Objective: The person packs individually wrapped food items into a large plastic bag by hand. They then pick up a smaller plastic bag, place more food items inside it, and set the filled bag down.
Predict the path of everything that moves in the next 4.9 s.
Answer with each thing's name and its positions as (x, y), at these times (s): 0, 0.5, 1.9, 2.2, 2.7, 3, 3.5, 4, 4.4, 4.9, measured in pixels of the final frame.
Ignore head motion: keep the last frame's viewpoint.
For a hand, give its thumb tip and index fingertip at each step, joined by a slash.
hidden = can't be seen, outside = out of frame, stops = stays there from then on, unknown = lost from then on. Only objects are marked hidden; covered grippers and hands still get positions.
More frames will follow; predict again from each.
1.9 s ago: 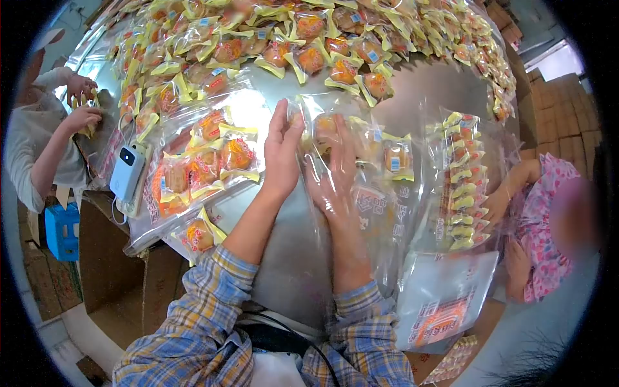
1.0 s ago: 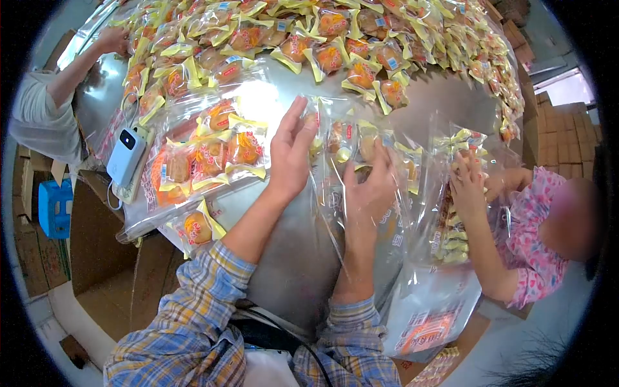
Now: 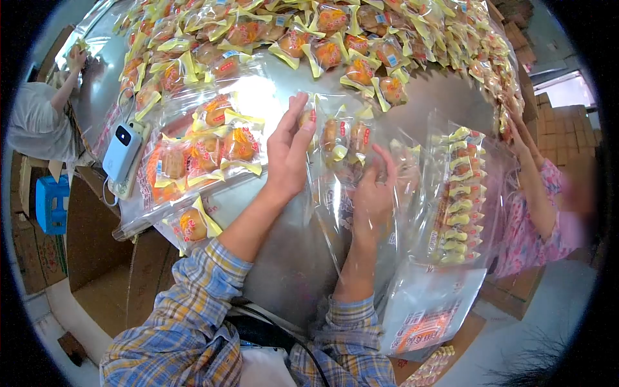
large clear plastic bag: (360, 205) (357, 205) (351, 202) (351, 200) (354, 201) (355, 202) (352, 222) (344, 262) (345, 294) (313, 302)
yellow wrapped pastry: (309, 126) (310, 125) (306, 130) (306, 129) (308, 126) (309, 126) (310, 129) (305, 171) (305, 171) (295, 180)
yellow wrapped pastry: (335, 136) (335, 136) (335, 136) (335, 136) (335, 136) (335, 136) (335, 136) (335, 136) (335, 136) (331, 156)
yellow wrapped pastry: (360, 138) (360, 138) (360, 138) (360, 138) (357, 141) (358, 139) (358, 139) (358, 139) (358, 139) (355, 165)
yellow wrapped pastry: (404, 169) (382, 150) (378, 146) (378, 145) (378, 145) (380, 146) (380, 146) (380, 146) (380, 146) (376, 174)
left hand: (310, 124)/(303, 97) (313, 124)/(305, 98) (300, 122)/(298, 97) (302, 122)/(298, 97) (307, 123)/(303, 99) (304, 121)/(301, 98) (319, 131)/(310, 100) (336, 344)/(353, 328) (276, 322)/(290, 329) (209, 331)/(216, 336)
right hand: (366, 161)/(382, 148) (374, 152)/(398, 142) (363, 165)/(400, 142) (350, 167)/(400, 143) (334, 156)/(404, 141) (354, 188)/(396, 174) outside outside (359, 353)/(404, 346) (360, 354)/(370, 346)

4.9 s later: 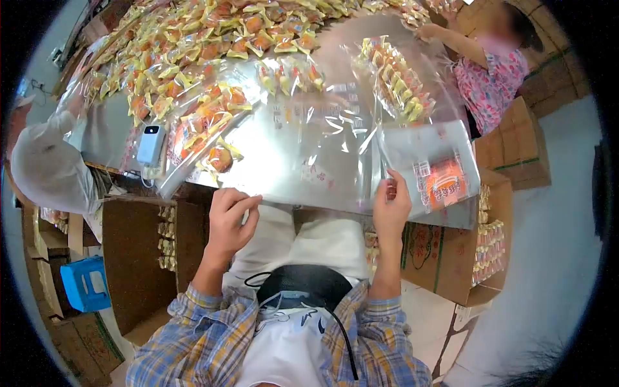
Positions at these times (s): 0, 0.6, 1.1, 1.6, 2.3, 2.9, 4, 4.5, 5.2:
large clear plastic bag: (311, 135) (316, 172) (312, 182) (316, 174) (320, 159) (319, 159) (317, 160) (308, 152) (309, 149)
yellow wrapped pastry: (266, 76) (274, 115) (270, 112) (272, 110) (272, 110) (272, 110) (272, 110) (271, 108) (267, 112)
yellow wrapped pastry: (283, 77) (292, 114) (290, 110) (292, 111) (292, 111) (292, 111) (292, 111) (289, 108) (282, 110)
yellow wrapped pastry: (300, 77) (309, 111) stops
yellow wrapped pastry: (315, 78) (328, 110) (327, 108) stops
left hand: (251, 205)/(256, 198) (240, 251)/(244, 245) (240, 254)/(243, 248) (254, 248)/(249, 240) (303, 186)/(299, 173) (303, 183)/(300, 167) (308, 196)/(304, 174) (289, 237)/(291, 229) (330, 221)/(318, 192)
right hand: (384, 184)/(386, 173) (401, 243)/(402, 229) (358, 213)/(364, 192) (332, 192)/(340, 161) (339, 181)/(342, 163) (344, 181)/(341, 170) (336, 175)/(349, 147) (322, 172)/(356, 141) (309, 122)/(326, 102)

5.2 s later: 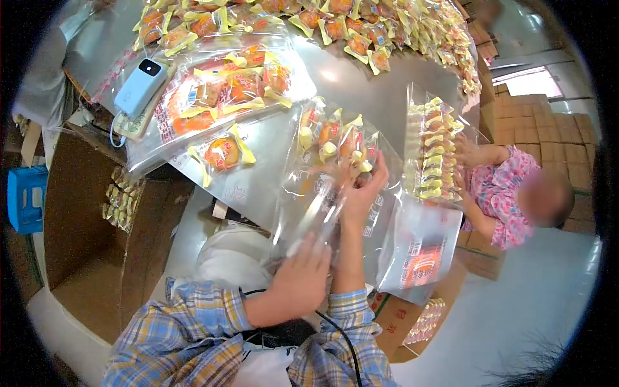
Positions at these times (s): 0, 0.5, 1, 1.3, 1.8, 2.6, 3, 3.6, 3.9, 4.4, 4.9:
large clear plastic bag: (334, 193) (334, 198) (333, 198) (341, 195) (342, 188) (343, 191) (339, 182) (326, 182) (334, 187) (335, 178) (331, 181)
handful of yellow wrapped pastries: (240, 83) (240, 83) (240, 83) (240, 83) (240, 83) (240, 83) (240, 83) (240, 83) (231, 77) (243, 71) (286, 19)
left hand: (324, 284)/(324, 249) (360, 263)/(361, 232) (325, 150)/(292, 130) (329, 152)/(308, 130) (340, 194)/(331, 161) (358, 160)/(364, 136) (350, 159)/(360, 134) (347, 156)/(354, 128) (356, 168)/(364, 138) (329, 145)/(352, 128) (336, 145)/(351, 129)
right hand: (349, 164)/(378, 151) (346, 163)/(380, 149) (351, 168)/(375, 155) (349, 168)/(370, 156) (351, 169)/(373, 158) (346, 172)/(364, 158) (354, 193)/(375, 181) (268, 195)/(272, 137) (203, 111)/(232, 45) (214, 96)/(235, 53) (254, 39)/(280, 10)

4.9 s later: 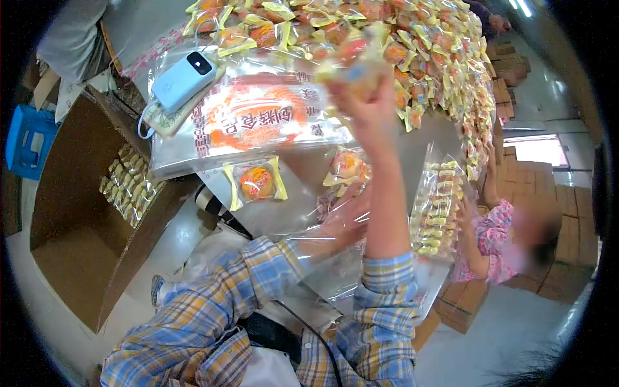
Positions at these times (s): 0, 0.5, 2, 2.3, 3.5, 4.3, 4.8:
large clear plastic bag: (348, 227) (353, 227) (348, 237) (349, 238) (355, 238) (354, 248) (351, 252)
handful of yellow wrapped pastries: (354, 66) (319, 335) (290, 341) (309, 312) (359, 264) (363, 263) (382, 249)
yellow wrapped pastry: hidden hidden hidden hidden (342, 267) (343, 283) (343, 283)
left hand: (362, 197)/(377, 184) (374, 217)/(390, 199) (374, 221)/(391, 205) (375, 220)/(391, 205) (375, 223)/(392, 204) (377, 223)/(394, 207) (374, 220)/(389, 205)
right hand: (330, 86)/(355, 57) (328, 357)/(321, 323) (287, 360)/(295, 342) (303, 333)/(318, 312) (349, 287)/(376, 265) (333, 284)/(381, 264) (351, 266)/(364, 259)

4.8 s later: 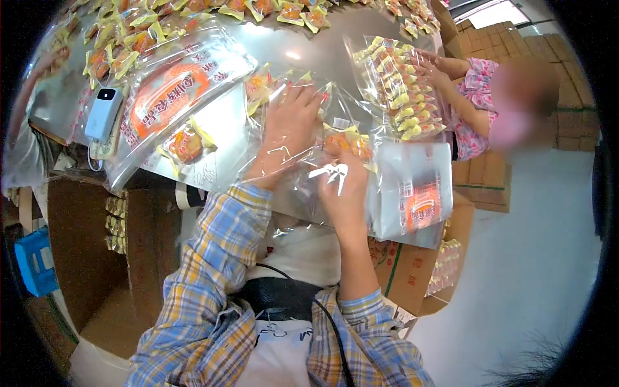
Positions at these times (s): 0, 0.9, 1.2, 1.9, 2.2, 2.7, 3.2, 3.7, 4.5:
large clear plastic bag: (308, 160) (306, 161) (305, 163) (299, 165) (293, 166) (290, 164) (294, 158) (292, 164) (293, 163)
handful of yellow wrapped pastries: (346, 145) (327, 107) (335, 106) (334, 109) (335, 110) (333, 108) (332, 107) (332, 107) (327, 114)
left hand: (314, 119)/(320, 97) (311, 116)/(305, 94) (310, 152)/(297, 119) (283, 355)/(274, 349) (269, 347)/(262, 340) (257, 344)/(249, 336) (248, 339)/(241, 330) (262, 335)/(257, 327) (321, 212)/(318, 192)
right hand: (314, 173)/(324, 161) (316, 115)/(343, 95) (308, 125)/(331, 98) (307, 123)/(328, 102) (307, 123)/(326, 105) (307, 124)/(328, 100) (307, 126)/(329, 104) (307, 119)/(331, 97) (318, 133)/(328, 102)

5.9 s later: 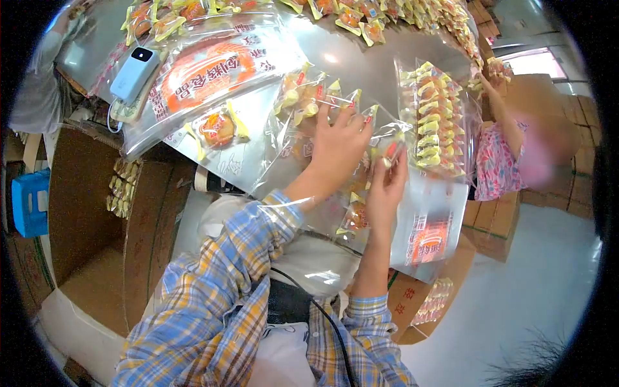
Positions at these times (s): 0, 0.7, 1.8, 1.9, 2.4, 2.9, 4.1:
large clear plastic bag: (324, 174) (325, 166) (319, 167) (320, 167) (322, 163) (325, 161) (330, 166)
yellow wrapped pastry: (391, 150) (380, 169) (390, 145) (389, 146) (392, 148) (393, 139) hidden
yellow wrapped pastry: (355, 215) (355, 215) (361, 212) (366, 201) (382, 194) (387, 172) (390, 132)
left hand: (359, 137)/(368, 123) (374, 153)/(375, 131) (377, 156)/(381, 143) (376, 157)/(381, 142) (374, 159)/(384, 148) (378, 164)/(392, 151) (366, 149)/(374, 136)
right hand: (380, 161)/(402, 148) (367, 180)/(395, 159) (350, 219)/(373, 200) (360, 211)/(379, 195) (370, 204)/(393, 192) (378, 180)/(397, 173) (382, 146)/(390, 134)

